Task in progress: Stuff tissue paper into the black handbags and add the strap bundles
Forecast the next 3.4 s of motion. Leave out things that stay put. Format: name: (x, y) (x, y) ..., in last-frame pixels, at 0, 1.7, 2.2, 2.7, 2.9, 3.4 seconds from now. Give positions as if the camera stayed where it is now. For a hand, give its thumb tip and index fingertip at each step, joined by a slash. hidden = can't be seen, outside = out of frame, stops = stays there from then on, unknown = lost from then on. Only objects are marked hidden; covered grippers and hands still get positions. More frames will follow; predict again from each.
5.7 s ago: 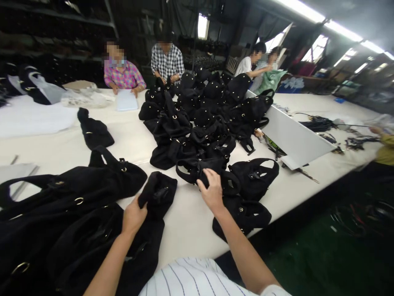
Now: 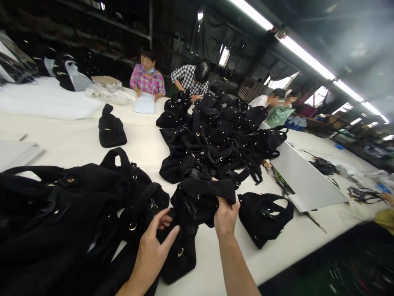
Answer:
black handbag: (200, 201) (145, 204) (145, 204) (145, 204) hidden hidden
black handbag: hidden (192, 129) (202, 126) (204, 162) (207, 179) (103, 226)
right hand: (218, 190)/(215, 181) (161, 156)/(160, 150) (200, 132)/(201, 128) (224, 167)/(229, 166) (219, 192)/(227, 191) (101, 247)/(116, 216)

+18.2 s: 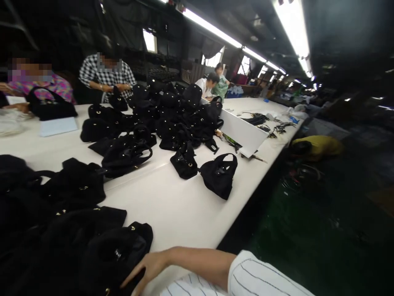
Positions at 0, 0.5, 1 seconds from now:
black handbag: (117, 255) (171, 228) (171, 228)
black handbag: (219, 176) (219, 176) (179, 218)
right hand: outside/(124, 283) (234, 169)/(239, 170) (196, 214)/(194, 213)

